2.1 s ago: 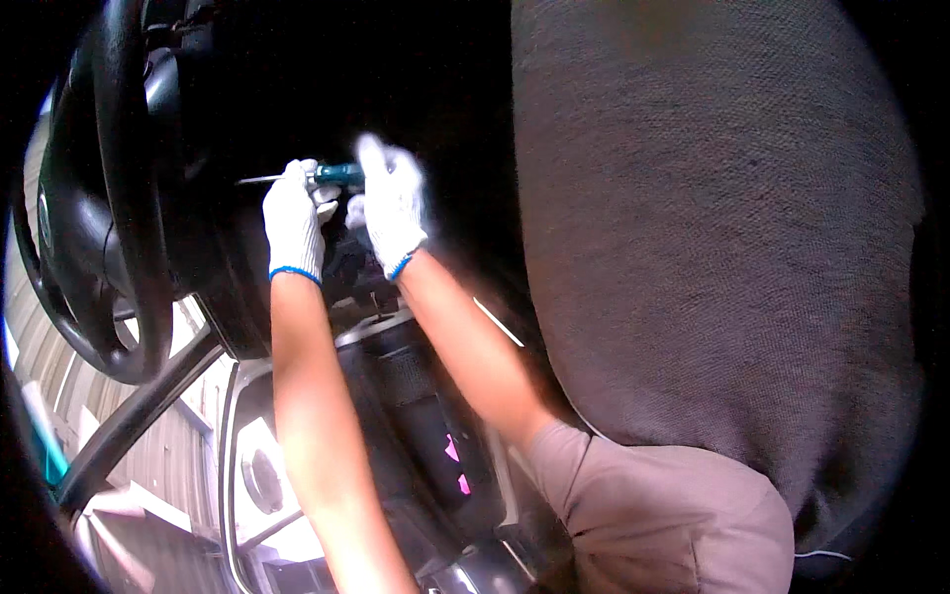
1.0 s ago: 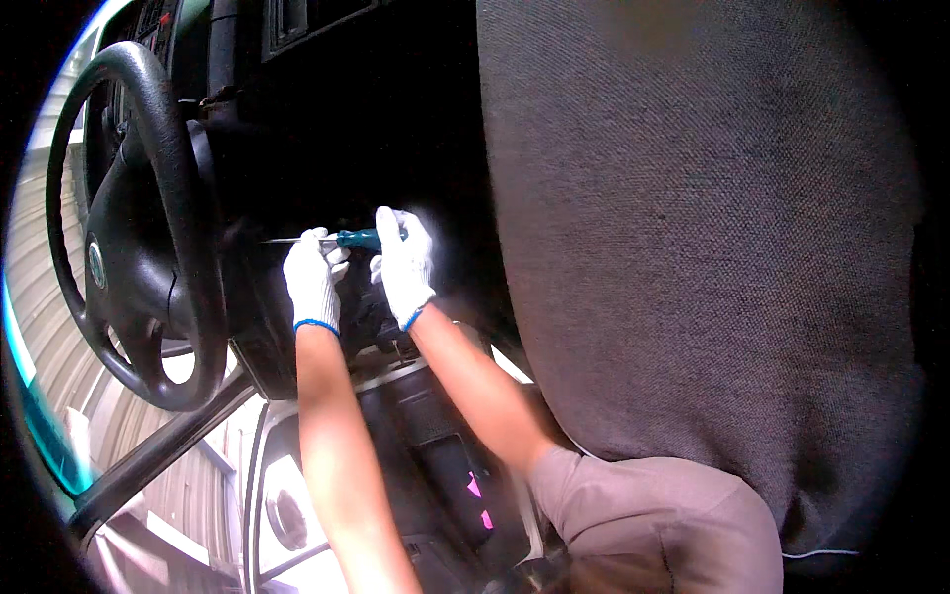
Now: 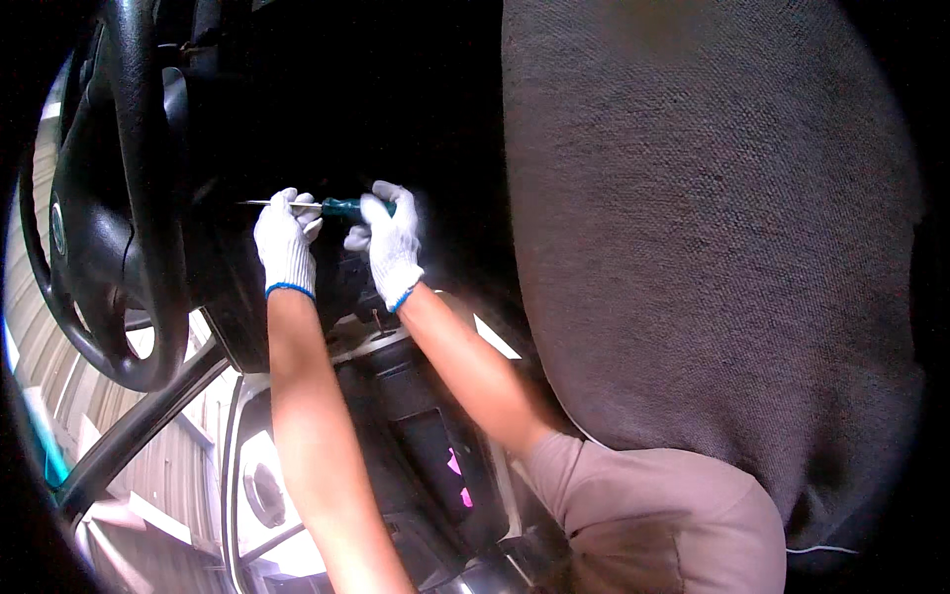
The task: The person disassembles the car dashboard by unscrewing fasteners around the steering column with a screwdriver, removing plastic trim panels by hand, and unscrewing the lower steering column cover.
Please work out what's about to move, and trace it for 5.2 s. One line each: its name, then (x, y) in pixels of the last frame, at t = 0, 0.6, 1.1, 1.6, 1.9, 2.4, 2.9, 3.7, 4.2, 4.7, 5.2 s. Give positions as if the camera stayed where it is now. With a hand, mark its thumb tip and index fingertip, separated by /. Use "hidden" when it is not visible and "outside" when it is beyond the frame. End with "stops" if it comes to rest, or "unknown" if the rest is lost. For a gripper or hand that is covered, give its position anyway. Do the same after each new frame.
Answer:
left hand: (275, 198)/(288, 194) (275, 193)/(286, 189) (269, 195)/(279, 188) (263, 202)/(268, 198) (237, 252)/(215, 242) (235, 243)/(212, 243) (257, 303)/(232, 295) (278, 335)/(266, 332) (272, 341)/(260, 334) stops
right hand: (365, 192)/(365, 196) (382, 188)/(371, 198) (370, 199)/(371, 202) (379, 172)/(377, 177) (374, 178)/(378, 174) (369, 177)/(372, 178) (370, 171)/(369, 184) (367, 177)/(375, 171) (362, 189)/(366, 188) (364, 186)/(371, 177) (366, 185)/(372, 175)

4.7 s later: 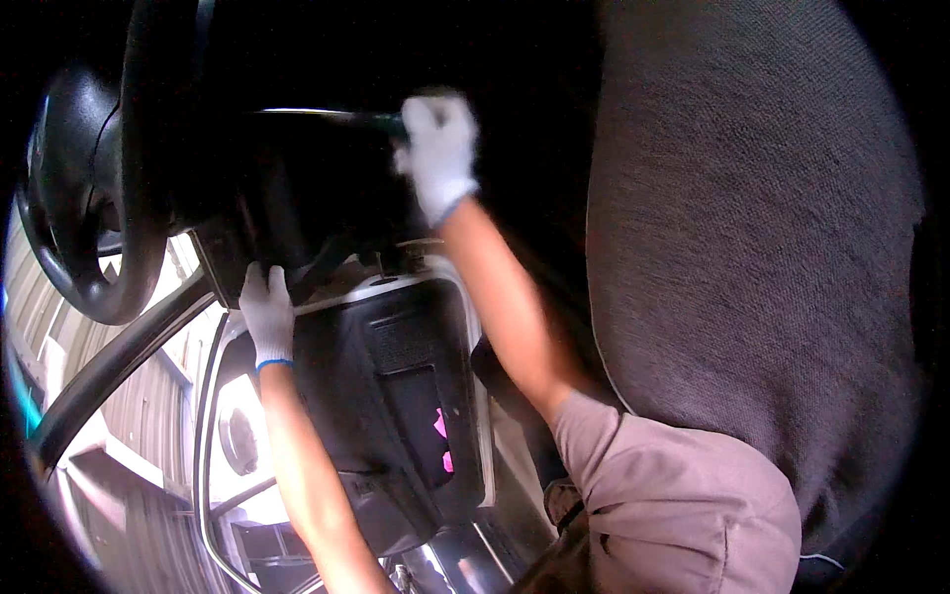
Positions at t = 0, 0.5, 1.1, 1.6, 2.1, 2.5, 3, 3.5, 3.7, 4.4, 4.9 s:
green-handled screwdriver: (349, 114) (354, 103) (347, 104) (341, 99) (341, 100) (339, 99) (351, 108) (407, 204) (413, 218) (405, 184) (361, 118)
left hand: (272, 266)/(261, 260) (271, 262)/(254, 256) (260, 140)/(268, 133) (234, 113)/(256, 100) (262, 106)/(248, 114) (280, 120)/(272, 114) (282, 117)/(271, 115) (284, 117)/(292, 115) (277, 123)/(276, 118) (279, 110)/(280, 101) (287, 146)/(300, 150)
right hand: (404, 103)/(412, 98) (410, 100)/(416, 93) (413, 90)/(421, 83) (404, 99)/(419, 82) (410, 82)/(415, 78) (413, 75)/(411, 81) (418, 101)/(419, 104) (457, 218)/(450, 225) (464, 231)/(456, 236) (461, 193)/(455, 199) (429, 115)/(436, 114)

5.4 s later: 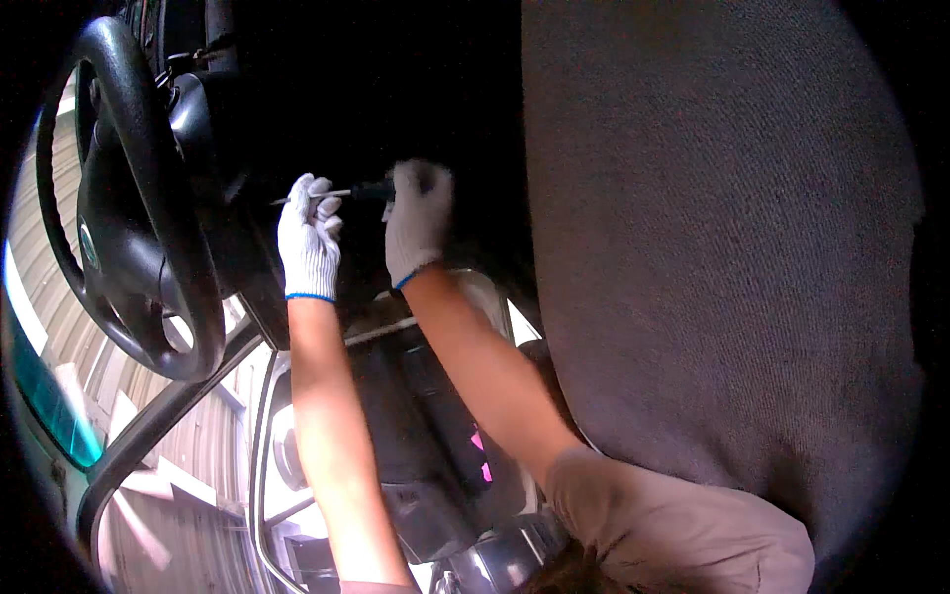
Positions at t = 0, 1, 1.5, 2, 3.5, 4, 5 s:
green-handled screwdriver: (344, 193) (349, 182) (363, 184) (433, 207) (597, 148) (588, 142) (589, 138)
left hand: (299, 183)/(309, 175) (274, 166)/(292, 159) (309, 165)/(316, 160) (416, 184)/(423, 190) (578, 163)/(566, 161) (576, 157)/(562, 153) (571, 157)/(559, 150)
right hand: (405, 165)/(412, 165) (418, 162)/(419, 167) (434, 174)/(432, 178) (480, 223)/(466, 233) (637, 44)/(638, 20) outside outside

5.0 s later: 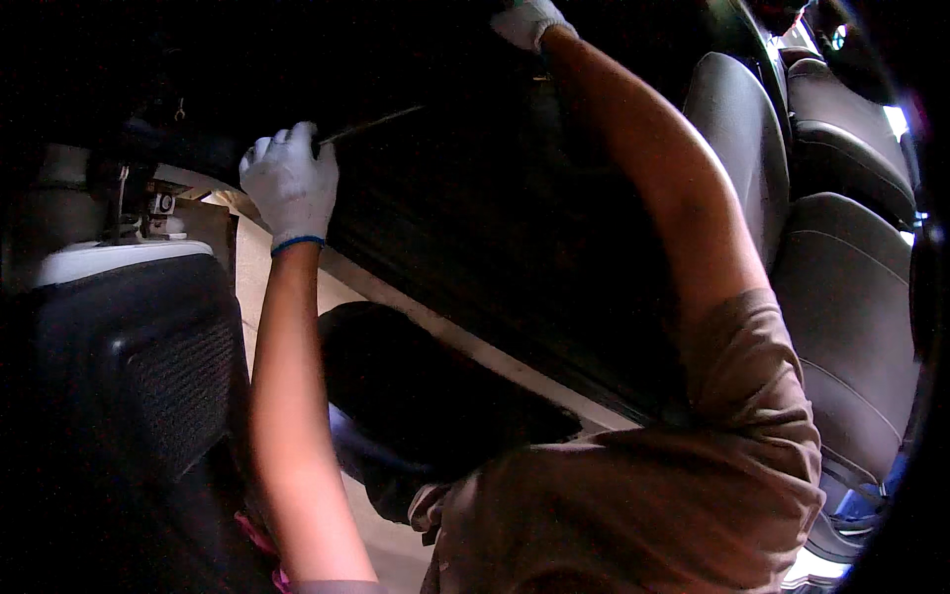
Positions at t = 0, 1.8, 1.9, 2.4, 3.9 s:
green-handled screwdriver: (338, 137) hidden (407, 125) stops
black plastic steering column cover: hidden (615, 332) (593, 337) (563, 337) (485, 320)
small dark plastic trim panel: hidden hidden hidden (266, 363) (259, 414)
left hand: (319, 145)/(306, 133) (442, 316)/(492, 256) (430, 301)/(479, 244) (307, 425)/(273, 382) (273, 410)/(262, 410)
right hand: (493, 18)/(494, 11) (601, 243)/(598, 212) (593, 249)/(587, 218) (584, 253)/(583, 228) (594, 254)/(592, 224)

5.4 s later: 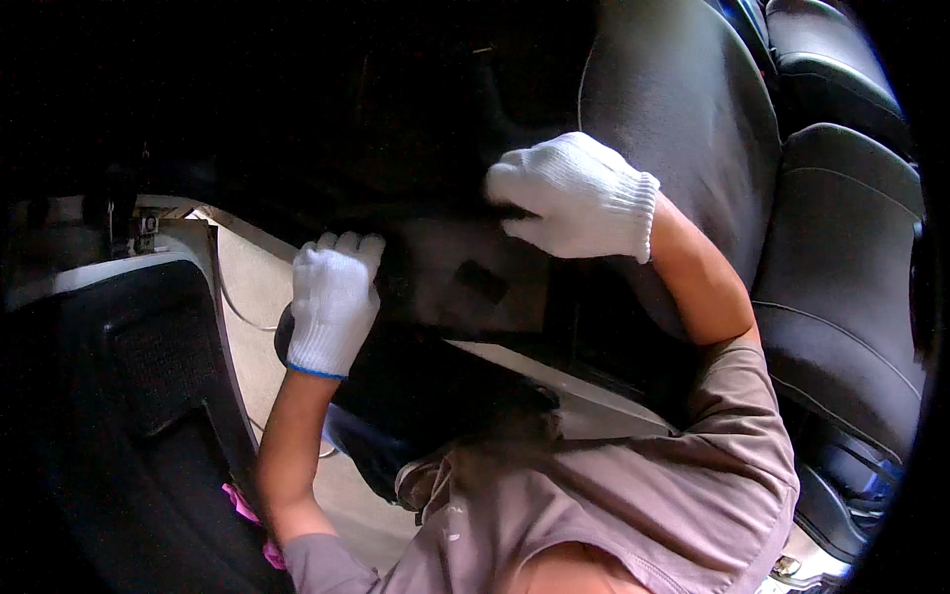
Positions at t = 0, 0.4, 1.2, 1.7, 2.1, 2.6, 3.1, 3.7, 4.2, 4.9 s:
black plastic steering column cover: (453, 275) (453, 285) (434, 288) (491, 148) stops
left hand: (356, 268)/(371, 240) (274, 183)/(272, 166) (309, 129)/(305, 115) (296, 140)/(296, 131) (299, 143)/(298, 135) (305, 133)/(306, 128) (336, 179)/(333, 176) (341, 193)/(331, 171) unknown
right hand: (516, 221)/(507, 193) (516, 227)/(499, 202) (517, 223)/(513, 198) (539, 19)/outside outside (583, 34)/(586, 37) outside (498, 87)/(513, 79) (499, 83)/(500, 62) (484, 75)/(480, 61)

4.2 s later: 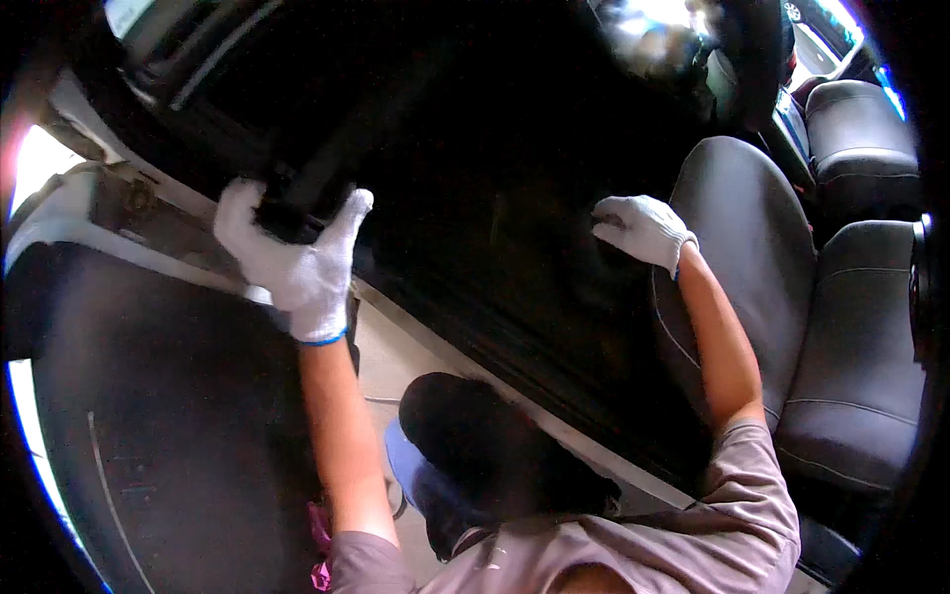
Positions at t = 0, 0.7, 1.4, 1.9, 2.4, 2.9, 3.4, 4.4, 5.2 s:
left hand: (369, 191)/(261, 176) (317, 165)/(238, 139) (281, 173)/(237, 170) (457, 253)/(459, 223) (428, 257)/(423, 255) (433, 259)/(429, 262) (431, 257)/(428, 257) (418, 262)/(410, 258) (482, 282)/(471, 267)
right hand: (610, 229)/(609, 211) (601, 224)/(597, 211) (594, 231)/(592, 223) (595, 229)/(596, 219) (592, 236)/(590, 215) outside outside (669, 70)/(660, 77) (751, 77)/(738, 72)

